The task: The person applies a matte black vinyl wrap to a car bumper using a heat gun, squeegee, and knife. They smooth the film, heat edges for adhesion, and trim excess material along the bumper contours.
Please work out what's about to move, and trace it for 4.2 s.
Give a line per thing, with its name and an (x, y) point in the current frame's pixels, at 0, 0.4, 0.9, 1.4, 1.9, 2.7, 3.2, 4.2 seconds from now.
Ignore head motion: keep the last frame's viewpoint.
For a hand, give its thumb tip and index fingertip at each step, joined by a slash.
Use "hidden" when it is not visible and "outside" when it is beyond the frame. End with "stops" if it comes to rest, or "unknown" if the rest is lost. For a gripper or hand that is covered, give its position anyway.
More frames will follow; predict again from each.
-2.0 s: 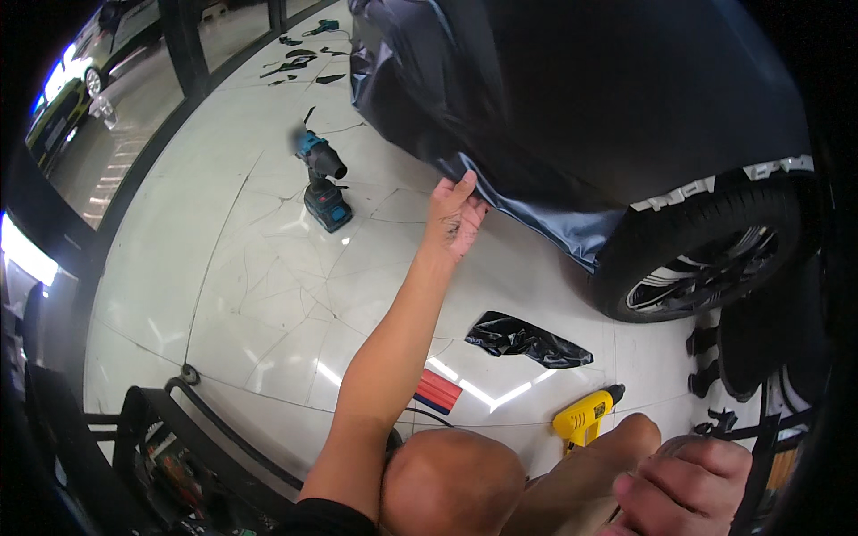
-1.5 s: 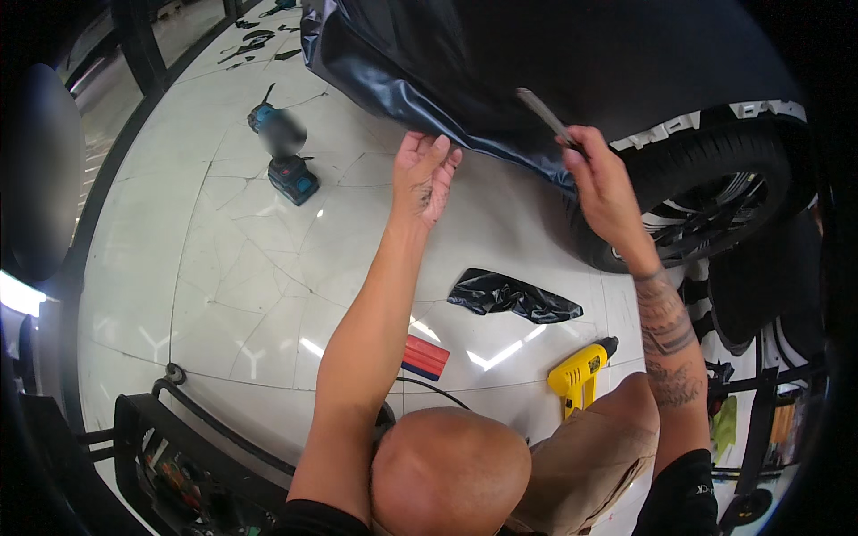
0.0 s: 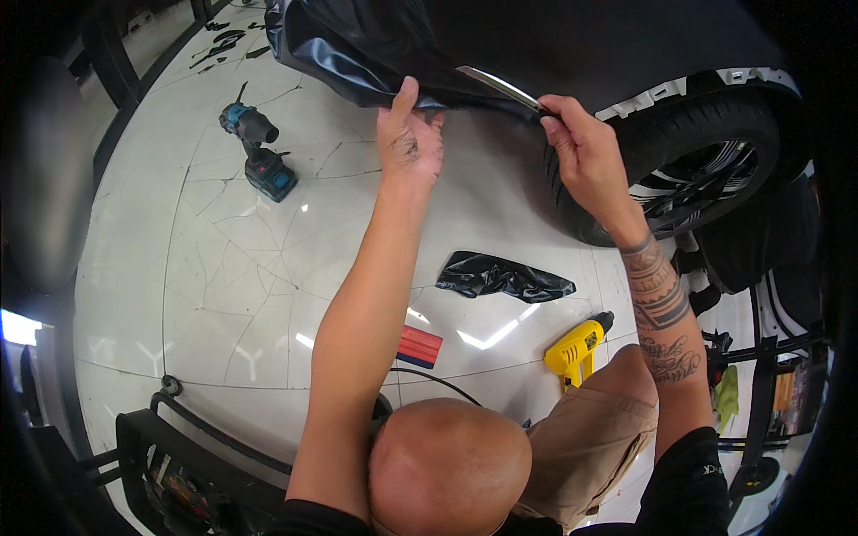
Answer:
slim metal utility knife: (505, 88) (499, 106) (536, 77) (513, 96) (505, 85) (489, 77) (463, 46) (416, 117)
matte black vinyl wrap piece: (476, 99) (479, 121) (503, 133) (500, 134) (495, 121) (486, 127) (514, 138) (504, 141)
left hand: (411, 80)/(402, 70) (421, 73)/(420, 67) (443, 63)/(442, 50) (421, 71)/(430, 63) (431, 45)/(437, 46) (404, 65)/(395, 58) (408, 116)/(398, 118) (422, 137)/(394, 120)
right hand: (548, 126)/(539, 106) (536, 138)/(532, 121) (566, 118)/(564, 100) (560, 137)/(553, 114) (540, 125)/(539, 106) (533, 107)/(524, 90) (518, 53)/(518, 41) (450, 96)/(453, 91)

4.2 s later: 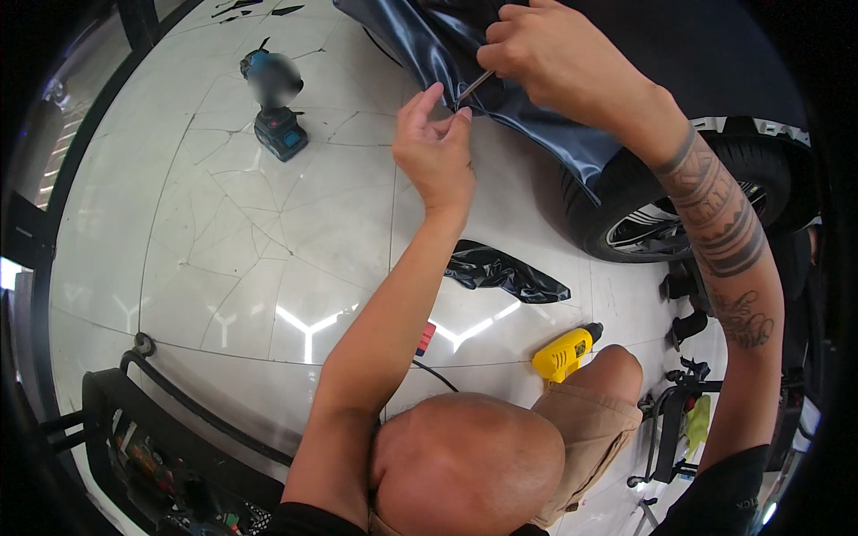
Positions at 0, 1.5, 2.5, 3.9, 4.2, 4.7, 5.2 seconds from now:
slim metal utility knife: (475, 86) (506, 48) (544, 40) (572, 48) (578, 63) (567, 79) (564, 84)
matte black vinyl wrap piece: (547, 131) (541, 113) (555, 119) (544, 112) (547, 113) (534, 112) (532, 117)
left hand: (465, 110)/(438, 87) (470, 121)/(427, 95) (480, 133)/(439, 107) (476, 143)/(435, 117) (475, 143)/(435, 119) (466, 142)/(427, 117) (460, 143)/(421, 118)
right hand: (515, 74)/(517, 70) (544, 29)/(549, 26) (578, 13)/(587, 14) (614, 46)/(623, 48) (615, 76)/(623, 71) (595, 106)/(601, 98) (588, 113)/(595, 108)

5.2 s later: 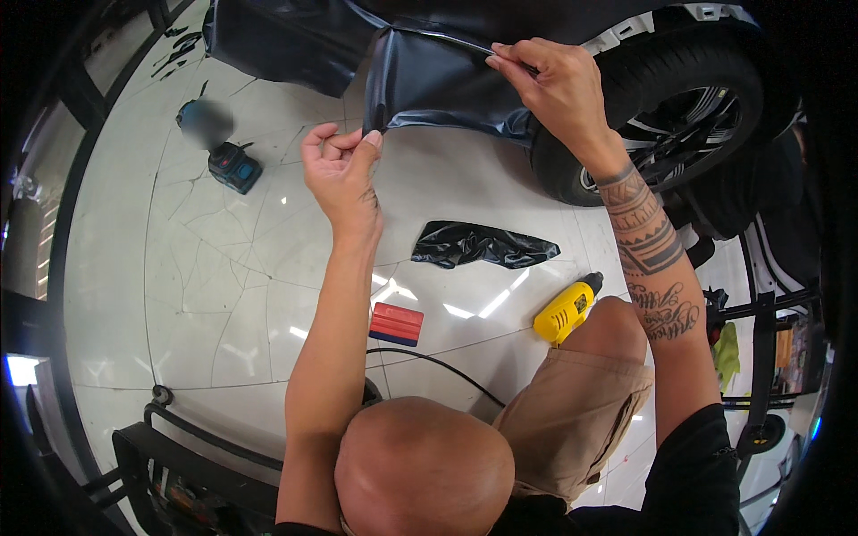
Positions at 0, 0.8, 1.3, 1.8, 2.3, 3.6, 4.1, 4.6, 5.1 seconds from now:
slim metal utility knife: (459, 42) (473, 44) (499, 52) (530, 67) (563, 79) (543, 147) (556, 108) (536, 90) (503, 80)
matte black vinyl wrap piece: (442, 86) (443, 86) (449, 90) (444, 93) (442, 105) (537, 251) stops
left hand: (374, 136)/(333, 124) (374, 141)/(334, 135) (373, 149)/(331, 140) (380, 160)/(338, 149) (388, 178)/(352, 162) (484, 270)/(494, 262) (512, 69)/(494, 56) (509, 55)/(495, 51) (505, 52)/(494, 52)
right hand: (493, 62)/(501, 54) (506, 64)/(515, 55) (532, 73)/(538, 64) (555, 87)/(561, 77) (586, 92)/(594, 94) (564, 150)/(575, 165) (560, 135)/(538, 132) (539, 120)/(528, 106) (506, 108)/(501, 95)

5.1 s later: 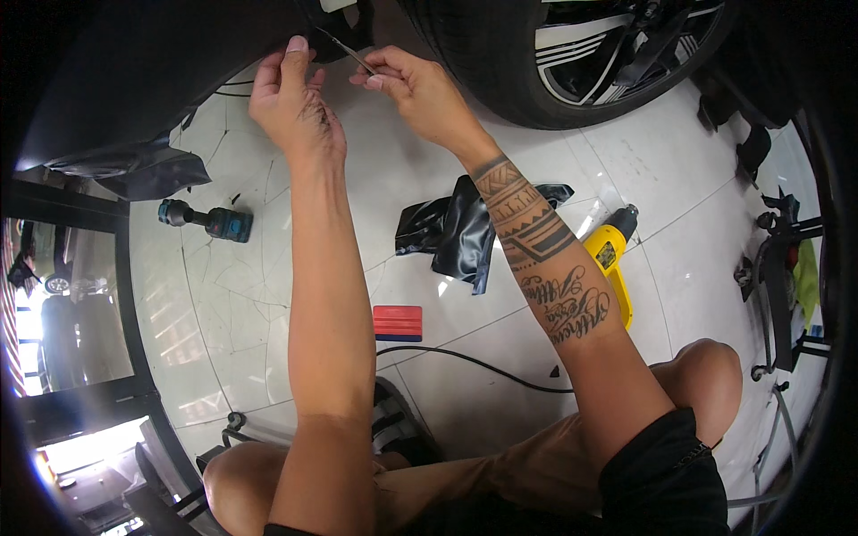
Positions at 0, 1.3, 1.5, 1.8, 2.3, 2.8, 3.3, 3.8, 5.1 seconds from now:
slim metal utility knife: (349, 52) (350, 50) (346, 45) (346, 47) (344, 48) (368, 55) (378, 33) (392, 15) (393, 1)
left hand: (297, 41)/(297, 45) (298, 40)/(295, 48) (298, 41)/(294, 48) (298, 39)/(295, 46) (298, 40)/(293, 47) (272, 69)/(266, 61) (301, 36)/(305, 42) (300, 41)/(305, 44) (296, 44)/(310, 40)
right hand: (371, 79)/(362, 67) (366, 71)/(358, 59) (366, 69)/(358, 57) (365, 69)/(356, 58) (363, 72)/(356, 60) (386, 82)/(381, 74) (378, 65)/(369, 70) (365, 63)/(335, 53) (339, 28)/(323, 18)

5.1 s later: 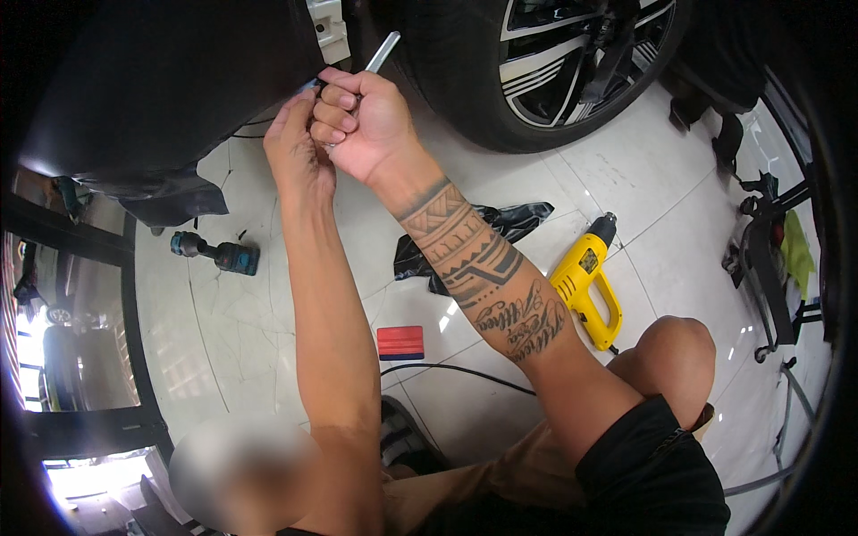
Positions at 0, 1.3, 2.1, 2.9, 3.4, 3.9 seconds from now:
slim metal utility knife: (381, 55) (431, 330) (461, 330) (451, 325) (451, 322) hidden
left hand: (304, 92)/(315, 89) (198, 168)/(212, 153) (178, 180)/(195, 150) (167, 186)/(185, 148) (181, 162)/(181, 151) (191, 175)/(197, 159)
right hand: (340, 81)/(326, 71) (447, 334)/(444, 327) (483, 331)/(479, 321) (473, 328)/(471, 318) (469, 328)/(466, 317) (402, 354)/(398, 324)

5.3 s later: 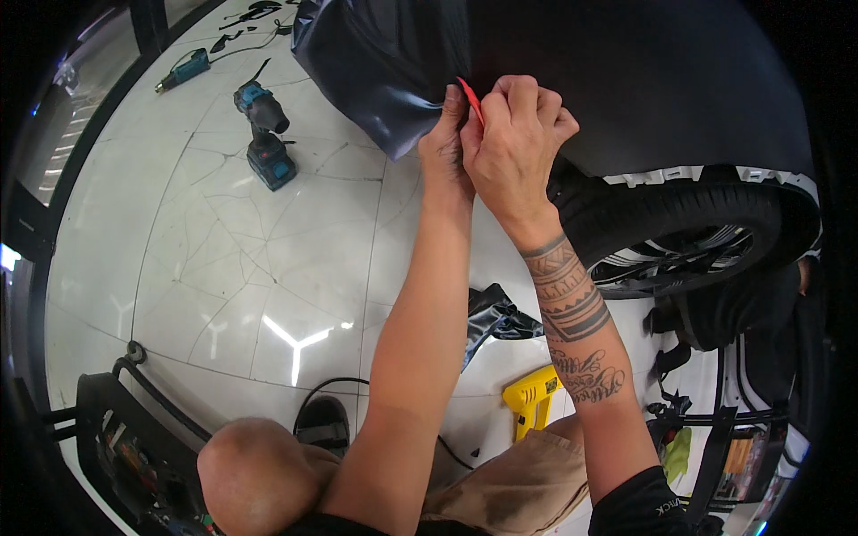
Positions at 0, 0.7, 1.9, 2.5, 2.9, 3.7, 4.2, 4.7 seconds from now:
red squeegee with blue edge: (471, 99) (462, 326) hidden hidden (408, 335) stops
yellow heat gun: (532, 393) (532, 393) (615, 349) (604, 343) (532, 321) (469, 327) (530, 353) (529, 374)
left hand: (449, 87)/(467, 97) (423, 118)/(433, 108) (516, 115)/(504, 111) (439, 117)/(458, 110) (403, 140)/(418, 140) (408, 272)/(398, 235) (366, 341)/(384, 319) (428, 65)/(435, 57)
right hand: (474, 115)/(486, 106) (459, 314)/(471, 301) (593, 392)/(583, 373) (596, 433)/(578, 389) (515, 398)/(502, 364) (476, 420)/(500, 354) (527, 412)/(528, 390) (531, 409)/(539, 391)

